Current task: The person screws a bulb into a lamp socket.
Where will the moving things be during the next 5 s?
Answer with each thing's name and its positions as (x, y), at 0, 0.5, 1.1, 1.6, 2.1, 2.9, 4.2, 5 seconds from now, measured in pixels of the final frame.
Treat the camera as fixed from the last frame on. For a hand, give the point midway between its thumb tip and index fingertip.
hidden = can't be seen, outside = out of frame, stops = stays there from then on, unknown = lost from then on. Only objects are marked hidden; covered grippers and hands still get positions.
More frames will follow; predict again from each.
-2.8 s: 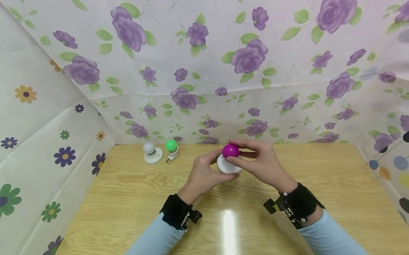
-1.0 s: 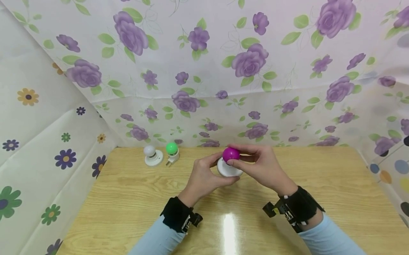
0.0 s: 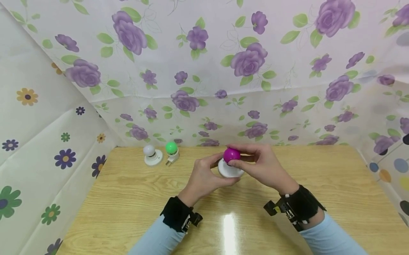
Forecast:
right hand: (227, 154) (228, 153) (228, 155) (228, 154) (227, 155) (228, 156) (228, 158) (234, 160)

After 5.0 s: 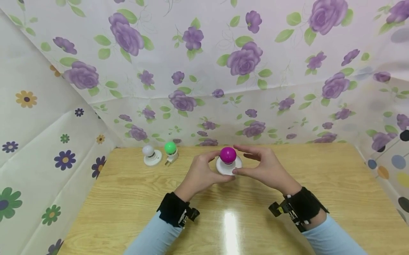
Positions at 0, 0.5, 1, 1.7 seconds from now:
magenta light bulb: (228, 155) (225, 154) (213, 147) (192, 143)
round white lamp socket: (229, 166) (227, 165) (216, 158) (196, 151)
left hand: (229, 164) (226, 163) (215, 155) (196, 151)

